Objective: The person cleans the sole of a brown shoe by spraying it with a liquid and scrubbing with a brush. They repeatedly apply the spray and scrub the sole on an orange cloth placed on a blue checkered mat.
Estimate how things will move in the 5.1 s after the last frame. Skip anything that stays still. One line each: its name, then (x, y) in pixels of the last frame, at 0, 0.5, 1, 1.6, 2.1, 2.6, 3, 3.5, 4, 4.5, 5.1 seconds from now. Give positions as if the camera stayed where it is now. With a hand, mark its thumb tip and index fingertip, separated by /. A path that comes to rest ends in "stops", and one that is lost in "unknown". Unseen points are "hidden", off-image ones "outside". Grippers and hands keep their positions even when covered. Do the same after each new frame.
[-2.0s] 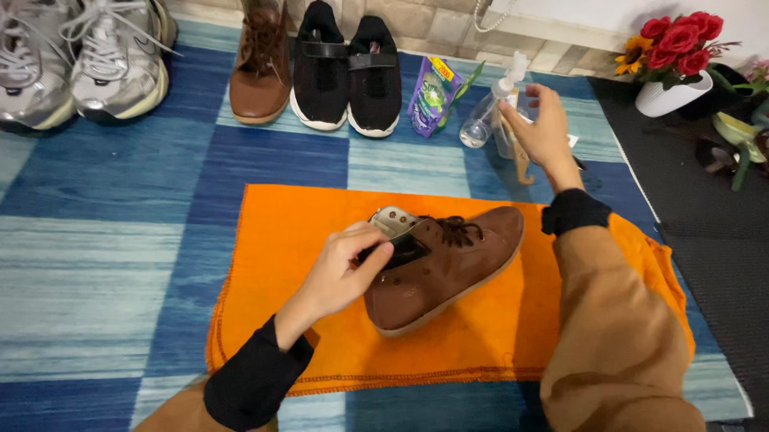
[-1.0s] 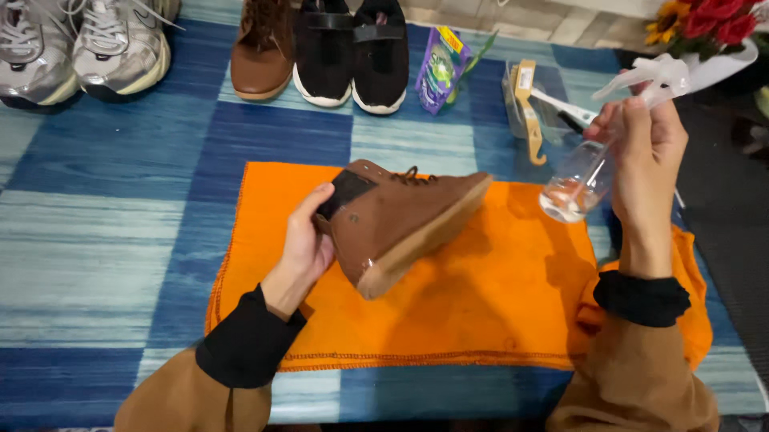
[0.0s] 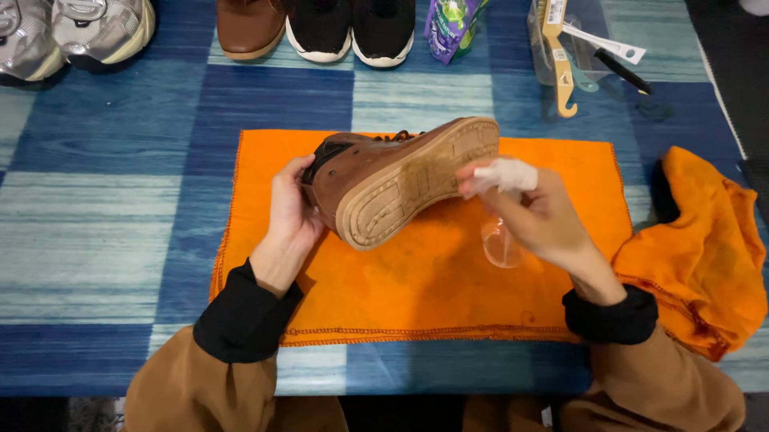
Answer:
clear spray bottle: (505, 210) (465, 245) (464, 238) (433, 244) (463, 214) (474, 228) (509, 213) (509, 214) (523, 203) (535, 206) (532, 213)
right hand: (477, 186)/(461, 171) (423, 248)/(410, 237) (426, 227)/(428, 235) (397, 241)/(402, 241) (431, 215)/(438, 220) (435, 231)/(443, 240) (463, 196)/(472, 206) (461, 200)/(472, 209) (476, 182)/(489, 197) (488, 184)/(500, 191) (495, 193)/(508, 201)

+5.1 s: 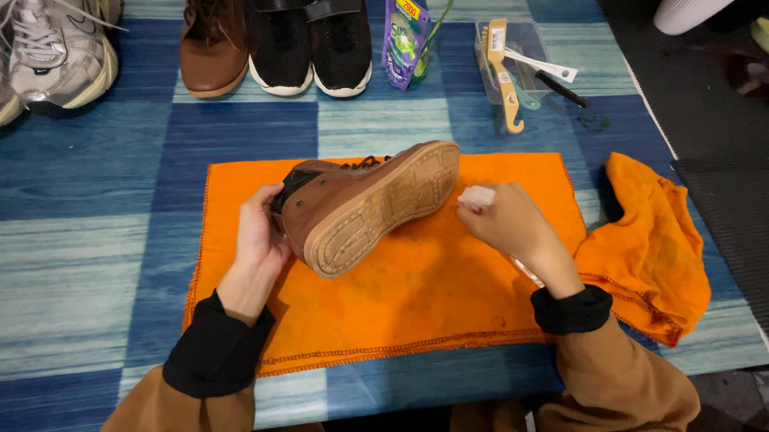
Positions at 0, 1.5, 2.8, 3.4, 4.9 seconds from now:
clear spray bottle: (495, 223) (521, 201) (500, 223) (463, 236) (398, 250)
right hand: (459, 207)/(472, 214) (485, 169)/(499, 180) (457, 209)/(466, 212) (424, 240)/(431, 243) (365, 253)/(373, 250)

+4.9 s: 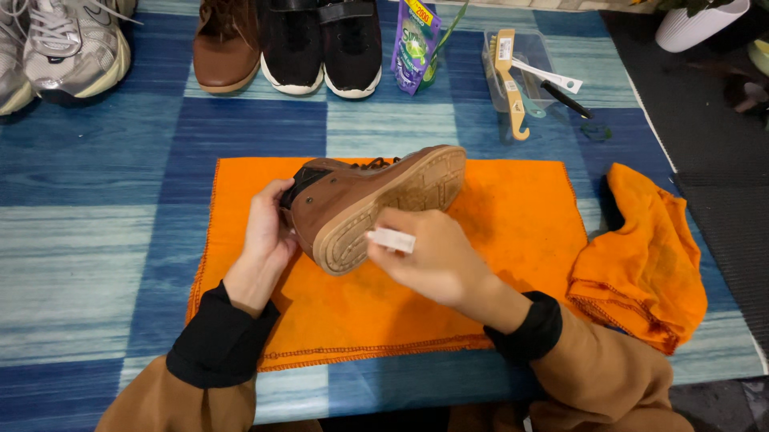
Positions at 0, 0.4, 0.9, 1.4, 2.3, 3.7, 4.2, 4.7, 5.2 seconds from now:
brown leather lace-up shoe: (370, 202) (371, 202) (371, 206) (376, 209) (379, 211) (379, 209) (381, 209) (378, 205) (383, 211)
clear spray bottle: (404, 248) (429, 229) (529, 188) (496, 81) (480, 63) stops
teal scrub brush: (529, 103) (529, 103) hidden hidden hidden (542, 88) (526, 103) (406, 235) (412, 238)
right hand: (373, 250)/(381, 247) (396, 229)/(411, 233) (500, 143)/(501, 135) (512, 8)/(511, 17) (477, 41)/outside (582, 113)/(579, 114) (535, 147)/(530, 138) (423, 226)/(430, 218) (434, 232)/(439, 233)

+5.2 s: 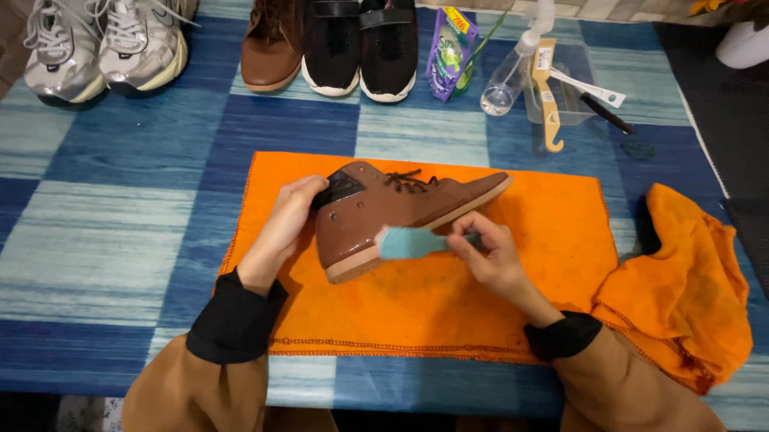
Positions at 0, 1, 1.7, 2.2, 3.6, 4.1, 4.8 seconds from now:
brown leather lace-up shoe: (402, 214) (410, 217) (436, 189) (427, 200) (417, 212) stops
teal scrub brush: (427, 242) (541, 148) (548, 146) (533, 151) (423, 208) (405, 225) (401, 238)
left hand: (327, 181)/(330, 184) (333, 272)/(357, 232) (368, 228)/(362, 166) (391, 252)/(357, 183) (382, 258)/(362, 205) (379, 259)/(365, 211) (377, 260)/(367, 211)
right hand: (449, 238)/(453, 240) (535, 175)/(524, 185) (540, 170)/(530, 178) (530, 180)/(522, 185) (429, 202)/(442, 207) (411, 222)/(428, 223) (407, 235)/(428, 240)

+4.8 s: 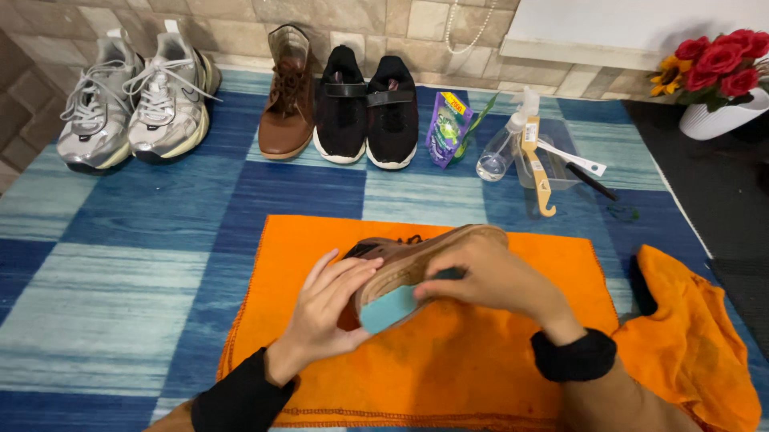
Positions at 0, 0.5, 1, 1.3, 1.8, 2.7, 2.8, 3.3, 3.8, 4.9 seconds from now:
teal scrub brush: (408, 299) (425, 265) (408, 286) (430, 263) (419, 272) (440, 257) (440, 258) (422, 282) (413, 288) (412, 282)
right hand: (415, 296)/(434, 301) (430, 267)/(443, 257) (411, 279)/(425, 282) (433, 269)/(445, 261) (425, 271)/(439, 268) (450, 254)/(457, 260) (449, 256)/(455, 263) (429, 282)/(441, 276) (420, 283)/(434, 274) (418, 280)/(433, 273)

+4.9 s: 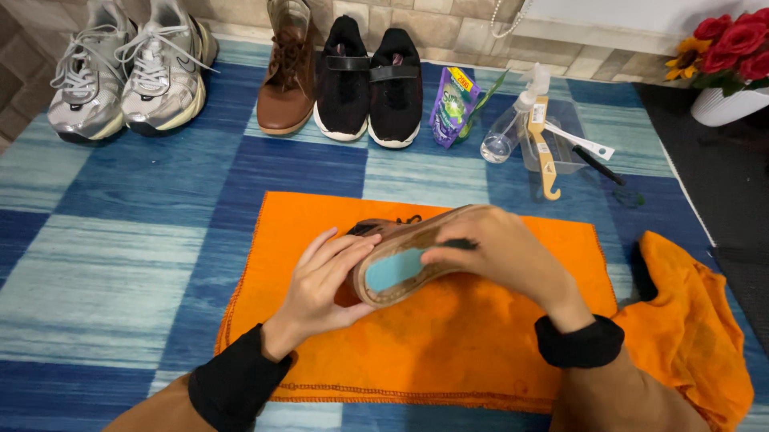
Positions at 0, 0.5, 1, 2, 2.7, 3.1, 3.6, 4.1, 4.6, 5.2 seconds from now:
teal scrub brush: (413, 263) (417, 256) (429, 243) (410, 273) (412, 267) (408, 285) (432, 270) (435, 265) (426, 274) (438, 261)
right hand: (419, 261)/(435, 254) (423, 255)/(438, 253) (429, 243)/(448, 244) (418, 270)/(436, 266) (421, 267)/(438, 260) (420, 279)/(436, 273) (440, 269)/(457, 265) (443, 263)/(457, 263) (430, 267)/(444, 263) (446, 259)/(456, 256)

